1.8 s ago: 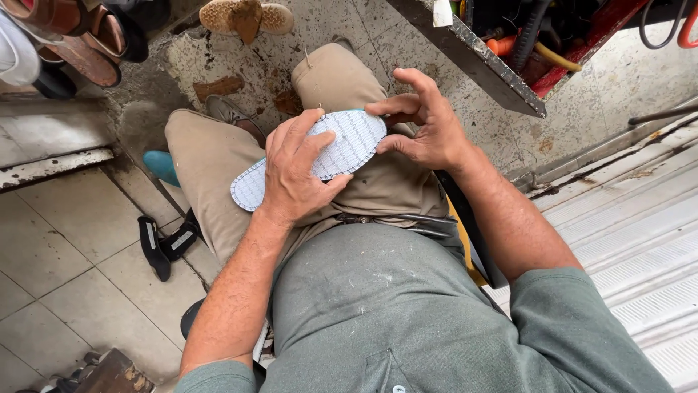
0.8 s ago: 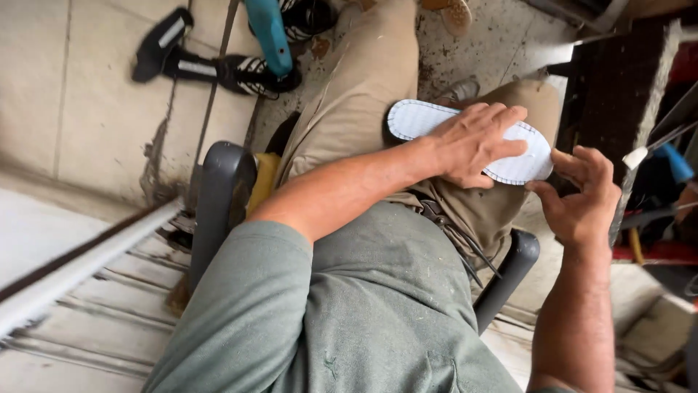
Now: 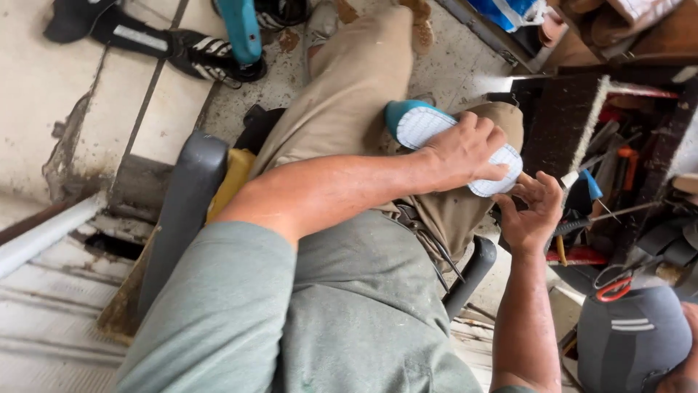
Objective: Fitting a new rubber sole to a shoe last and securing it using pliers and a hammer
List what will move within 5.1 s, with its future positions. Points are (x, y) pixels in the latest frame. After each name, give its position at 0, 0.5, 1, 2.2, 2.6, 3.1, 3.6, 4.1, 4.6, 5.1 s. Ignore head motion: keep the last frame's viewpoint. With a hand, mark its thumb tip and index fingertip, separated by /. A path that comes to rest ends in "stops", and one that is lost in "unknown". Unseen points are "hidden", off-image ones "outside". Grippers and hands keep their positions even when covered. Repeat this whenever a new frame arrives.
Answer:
blue shoe last with white insole: (456, 148) (489, 151) (517, 163) (481, 147) (465, 140) (454, 134) (457, 129) (463, 132) (472, 142) (471, 122)
metal cobbler's pliers: (430, 240) (430, 240) (430, 240) (426, 240) (437, 250) (503, 193) (502, 192) (515, 204) (435, 240) (433, 242)
left hand: (482, 164)/(493, 168) (479, 164)/(531, 169) (500, 204)/(515, 175) (494, 192)/(507, 165) (482, 185)/(504, 156) (481, 182)/(497, 153) (482, 183)/(503, 149) (482, 181)/(503, 148) (474, 175)/(508, 142) (427, 117)/(449, 96)
right hand: (496, 194)/(546, 173) (511, 196)/(554, 184) (528, 205)/(564, 194) (446, 255)/(461, 245) (460, 284)/(456, 255) (500, 225)/(532, 202) (512, 218)/(519, 200) (503, 222)/(541, 213) (461, 256)/(463, 232) (528, 235)/(534, 225)

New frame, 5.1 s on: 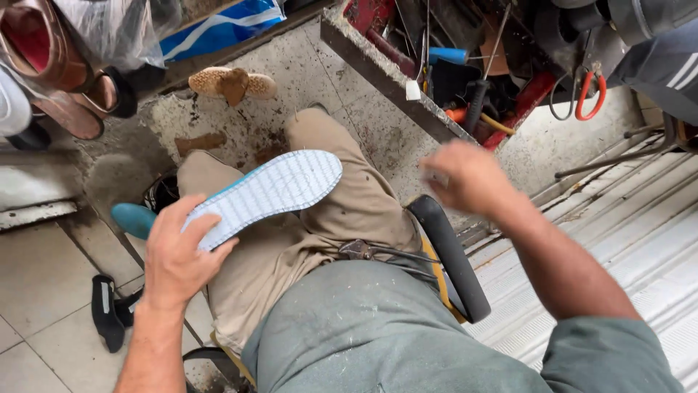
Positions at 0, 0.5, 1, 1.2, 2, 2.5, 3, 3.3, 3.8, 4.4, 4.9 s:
blue shoe last with white insole: (265, 194) (264, 188) (263, 187) (263, 187) (258, 188) (262, 183) (248, 204) (233, 219) (238, 217) (227, 235) (233, 235)
left hand: (232, 234)/(216, 219) (239, 229)/(218, 211) (239, 227)/(217, 209) (239, 228)/(217, 209) (236, 226)/(215, 209) (238, 225)/(216, 205) (239, 237)/(188, 212) (234, 249)/(183, 227) (239, 248)/(177, 226) (235, 254)/(175, 230) (240, 254)/(160, 236)
right hand: (426, 181)/(419, 171) (389, 5)/outside (378, 12)/(376, 3) (371, 18)/(364, 9) (360, 18)/(350, 2) (359, 9)/outside (330, 143)/(308, 149) (228, 224)/(217, 229) (228, 227)/(228, 221) (234, 253)/(204, 206) (236, 253)/(215, 223)

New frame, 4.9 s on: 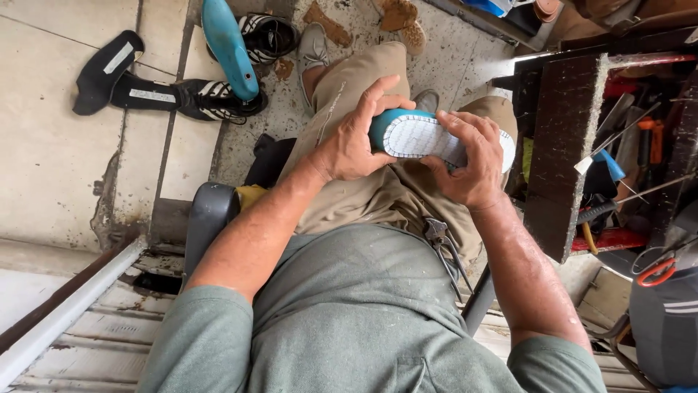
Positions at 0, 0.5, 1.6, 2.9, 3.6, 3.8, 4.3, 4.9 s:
blue shoe last with white insole: (442, 139) (451, 140) (460, 133) (462, 136) (471, 130) (548, 158) (525, 151) (465, 91)
metal cobbler's pliers: (447, 252) (447, 252) (461, 161) (424, 151) (598, 234) (589, 239) stops
left hand: (400, 155)/(394, 80) (403, 154)/(411, 81) (407, 143)/(417, 92) (414, 139)/(428, 93) (460, 162)/(506, 111) (537, 198)/(561, 130) (584, 126)/(608, 69) (458, 198)/(431, 78)
right hand: (424, 154)/(444, 116) (426, 152)/(446, 120) (456, 199)/(482, 157) (445, 181)/(456, 134) (608, 233)/(642, 229) (541, 257)/(578, 193) (442, 215)/(519, 173) (409, 218)/(481, 154)

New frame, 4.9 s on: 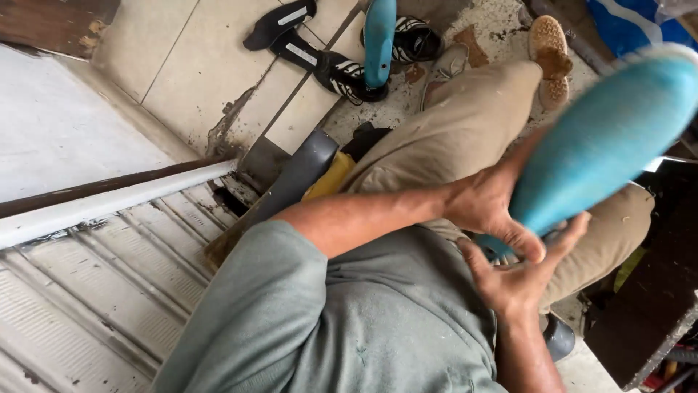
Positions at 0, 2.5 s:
left hand: (536, 243)/(564, 123) outside
right hand: (471, 246)/(580, 216) outside

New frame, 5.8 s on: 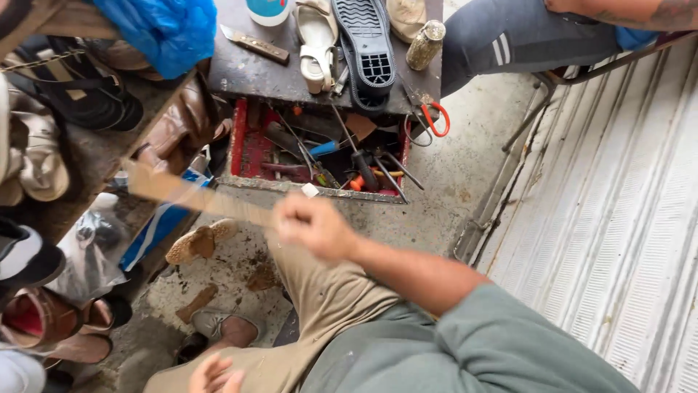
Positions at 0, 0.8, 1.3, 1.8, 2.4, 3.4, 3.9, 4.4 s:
wooden-handled glue brush: (207, 199) (173, 383) outside outside outside hidden hidden outside
black rubber sole: (365, 44) (360, 32) outside hidden hidden outside outside hidden
white strappy sandal: (315, 44) (315, 44) (315, 44) (315, 44) (315, 46) (314, 49) outside hidden
left hand: (242, 364)/(218, 352) (220, 368)/(230, 373) unknown
right hand: (280, 228)/(283, 232) (352, 97)/(379, 72) outside (402, 62)/(407, 50) (332, 193)/(347, 140) (318, 82)/(328, 60) (307, 44)/(323, 15) (315, 208)/(318, 178)

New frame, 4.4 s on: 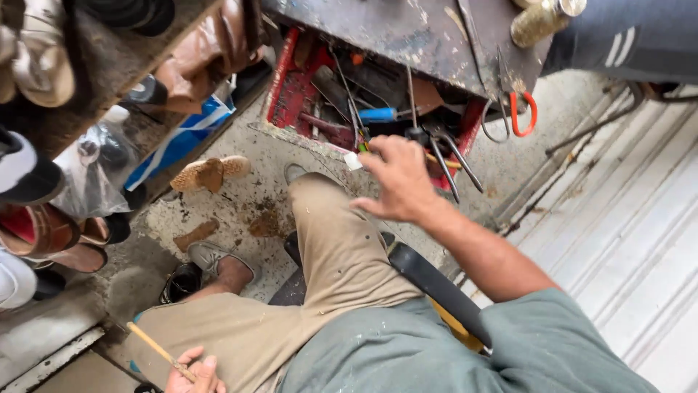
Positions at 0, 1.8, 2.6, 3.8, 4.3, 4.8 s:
wooden-handled glue brush: (164, 354) (181, 337) (213, 275) (306, 116) (372, 285) (463, 306)
glue-crusted bottle: (545, 19) (539, 19) (416, 55) (330, 159) (387, 298) (427, 281)
left hand: (212, 360)/(201, 351) (220, 351)/(198, 341) (243, 318)/(240, 307) (310, 309)/(259, 274) (386, 298)/(389, 266) (405, 318)/(413, 288)
right hand: (352, 187)/(364, 152) (528, 5)/outside (330, 274)/(283, 256) (304, 166)/(337, 148) (395, 329)/(363, 274) (459, 270)/(436, 287)

